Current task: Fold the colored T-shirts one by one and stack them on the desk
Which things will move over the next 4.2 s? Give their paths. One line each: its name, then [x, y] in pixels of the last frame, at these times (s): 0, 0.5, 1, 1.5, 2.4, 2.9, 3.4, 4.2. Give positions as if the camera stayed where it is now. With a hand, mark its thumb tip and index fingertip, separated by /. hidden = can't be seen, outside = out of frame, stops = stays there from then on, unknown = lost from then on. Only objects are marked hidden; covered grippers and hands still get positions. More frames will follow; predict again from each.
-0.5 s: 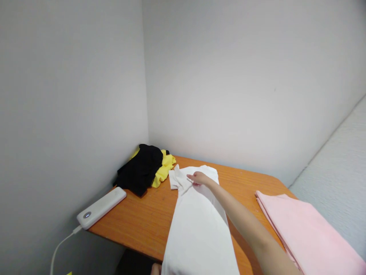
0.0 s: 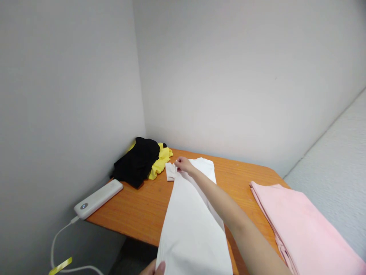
white T-shirt: [192, 218] [192, 211] [197, 204] [201, 198] [201, 199] [200, 199] [201, 199] [205, 195]
right hand: [175, 165]/[176, 167] [209, 164]/[210, 163] [216, 165]/[218, 163] [195, 171]/[198, 164] [195, 170]/[199, 162] [188, 176]/[195, 165] [189, 178]/[193, 167] [183, 191]/[186, 181]

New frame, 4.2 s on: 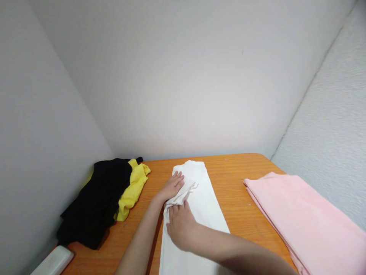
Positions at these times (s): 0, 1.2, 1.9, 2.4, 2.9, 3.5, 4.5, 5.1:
white T-shirt: [196, 218] [199, 215] [195, 226] [195, 222] [193, 223] [194, 220] [196, 247] [199, 259]
left hand: [183, 182]/[184, 177] [182, 182]/[183, 176] [192, 189]/[189, 178] [194, 191]/[190, 181] [191, 188]/[187, 177] [191, 188]/[188, 176] [163, 211]/[165, 202] [175, 216]/[182, 208]
right hand: [167, 224]/[170, 205] [169, 230]/[176, 219] [194, 178]/[196, 178] [172, 169]/[175, 170] [181, 164]/[181, 165] [190, 174]/[195, 165] unknown

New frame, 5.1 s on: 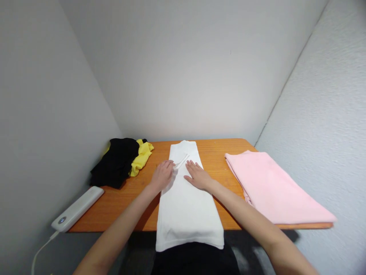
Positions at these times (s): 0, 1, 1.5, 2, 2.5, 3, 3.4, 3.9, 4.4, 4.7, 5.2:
white T-shirt: [186, 195] [187, 192] [186, 191] [187, 195] [193, 200] [190, 186] [189, 185] [189, 186] [189, 187] [187, 187] [192, 197]
left hand: [172, 170]/[177, 166] [181, 201]/[189, 189] [160, 227]/[174, 222] [157, 249]/[165, 233] [159, 183]/[162, 180] [172, 160]/[171, 164] [172, 160]/[171, 165] [183, 174]/[183, 166] [184, 177]/[182, 167] [183, 176]/[181, 168] [178, 175]/[168, 172]
right hand: [185, 176]/[186, 165] [223, 245]/[204, 221] [223, 224]/[205, 219] [225, 242]/[215, 232] [231, 187]/[225, 190] [204, 159]/[207, 163] [205, 158]/[208, 162] [187, 174]/[191, 162] [187, 176]/[192, 164] [188, 176]/[192, 164] [215, 191]/[222, 189]

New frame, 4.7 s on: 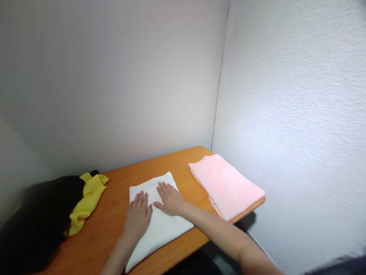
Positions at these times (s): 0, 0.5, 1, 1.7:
white T-shirt: [156, 216] [161, 228] [169, 229] [228, 177]
left hand: [149, 205]/[147, 195] [142, 207]/[130, 207] [151, 206]/[144, 213] [216, 155]/[211, 150]
right hand: [154, 203]/[157, 187] [183, 210]/[190, 204] [193, 220]/[198, 213] [249, 179]/[253, 177]

